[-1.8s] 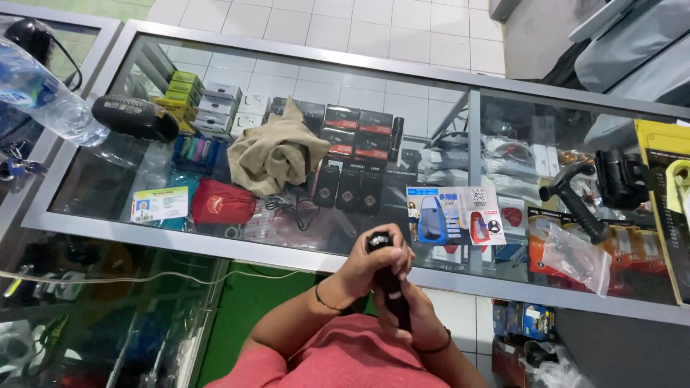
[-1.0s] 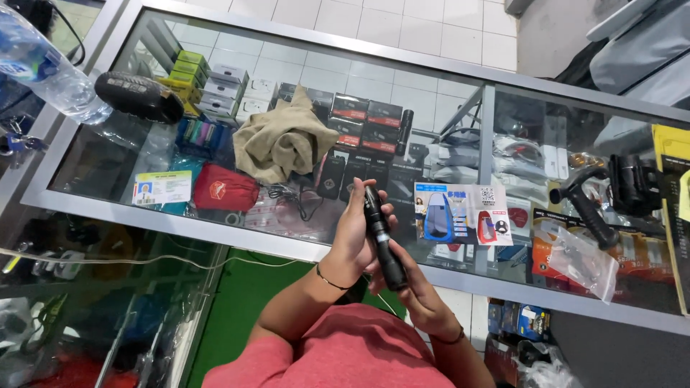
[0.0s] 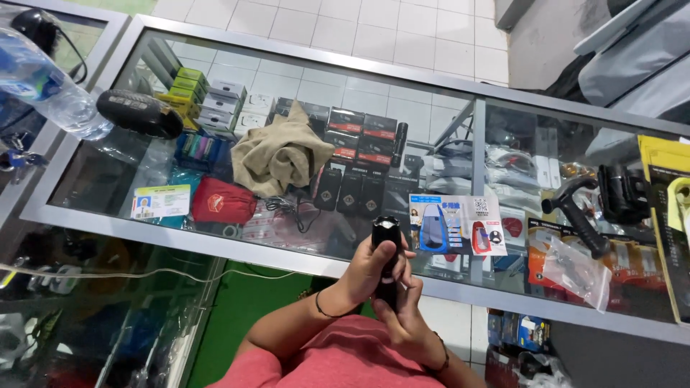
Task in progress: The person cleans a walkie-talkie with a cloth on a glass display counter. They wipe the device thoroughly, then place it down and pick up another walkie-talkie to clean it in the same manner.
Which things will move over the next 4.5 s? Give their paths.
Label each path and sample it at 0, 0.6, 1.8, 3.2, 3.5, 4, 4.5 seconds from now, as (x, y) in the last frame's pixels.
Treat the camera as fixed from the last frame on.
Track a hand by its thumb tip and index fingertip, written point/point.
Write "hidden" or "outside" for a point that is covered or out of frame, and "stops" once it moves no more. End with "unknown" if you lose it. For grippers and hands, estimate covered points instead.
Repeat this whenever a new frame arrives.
black flashlight: (387, 262) (320, 223) (286, 202) (285, 199) (283, 197) (288, 195) (268, 204)
beige cloth: (280, 154) (280, 154) (263, 166) (287, 147) stops
left hand: (392, 245)/(405, 249) (331, 241)/(340, 214) (278, 220)/(281, 199) (257, 206)/(286, 223) (265, 215)/(288, 207) (299, 223)/(283, 197) (257, 227)/(280, 230)
right hand: (381, 302)/(393, 278) (339, 263)/(338, 239) (273, 171)/(281, 170) (309, 170)/(290, 163) (307, 173)/(294, 162) (302, 168)/(296, 160) (280, 204)/(279, 156)

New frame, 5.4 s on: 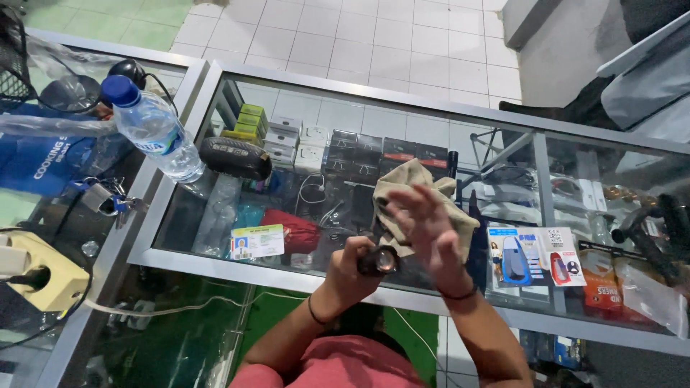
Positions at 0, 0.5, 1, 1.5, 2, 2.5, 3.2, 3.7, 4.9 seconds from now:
black flashlight: (373, 261) (346, 236) (330, 236) (335, 302) (339, 286) (448, 225) (476, 182) (464, 175) (460, 175)
beige cloth: (420, 199) (389, 236) (363, 258) (495, 194) (479, 206) (619, 249) (590, 303) (586, 299) (594, 309)
left hand: (392, 266)/(370, 243) (330, 219)/(365, 208) (308, 243)/(340, 226) (331, 311)/(354, 288) (344, 288)/(341, 290) (453, 234)/(442, 223) (474, 191)/(478, 176) (469, 178)/(472, 174) (465, 205)/(469, 201)
right hand: (443, 250)/(412, 185) (386, 237)/(384, 209) (366, 282)/(371, 264) (460, 228)/(488, 199) (464, 256)/(490, 217) (630, 265)/(668, 258) (602, 311)/(630, 307) (598, 309)/(625, 311) (609, 324)/(634, 325)

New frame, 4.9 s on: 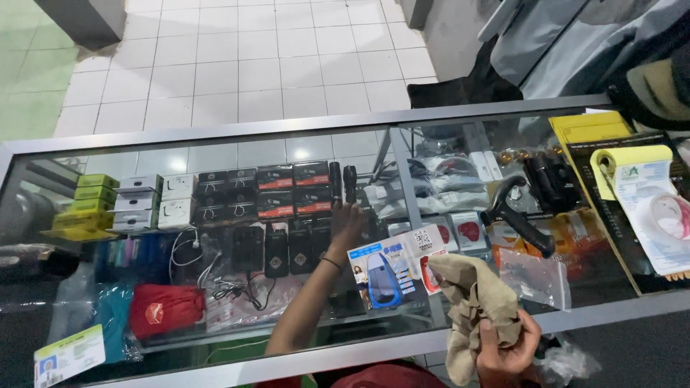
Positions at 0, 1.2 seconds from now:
beige cloth: (475, 305) (430, 210)
left hand: (359, 213)/(361, 208) (284, 359)/(268, 377)
right hand: (489, 319)/(516, 311) (393, 321)/(385, 276)

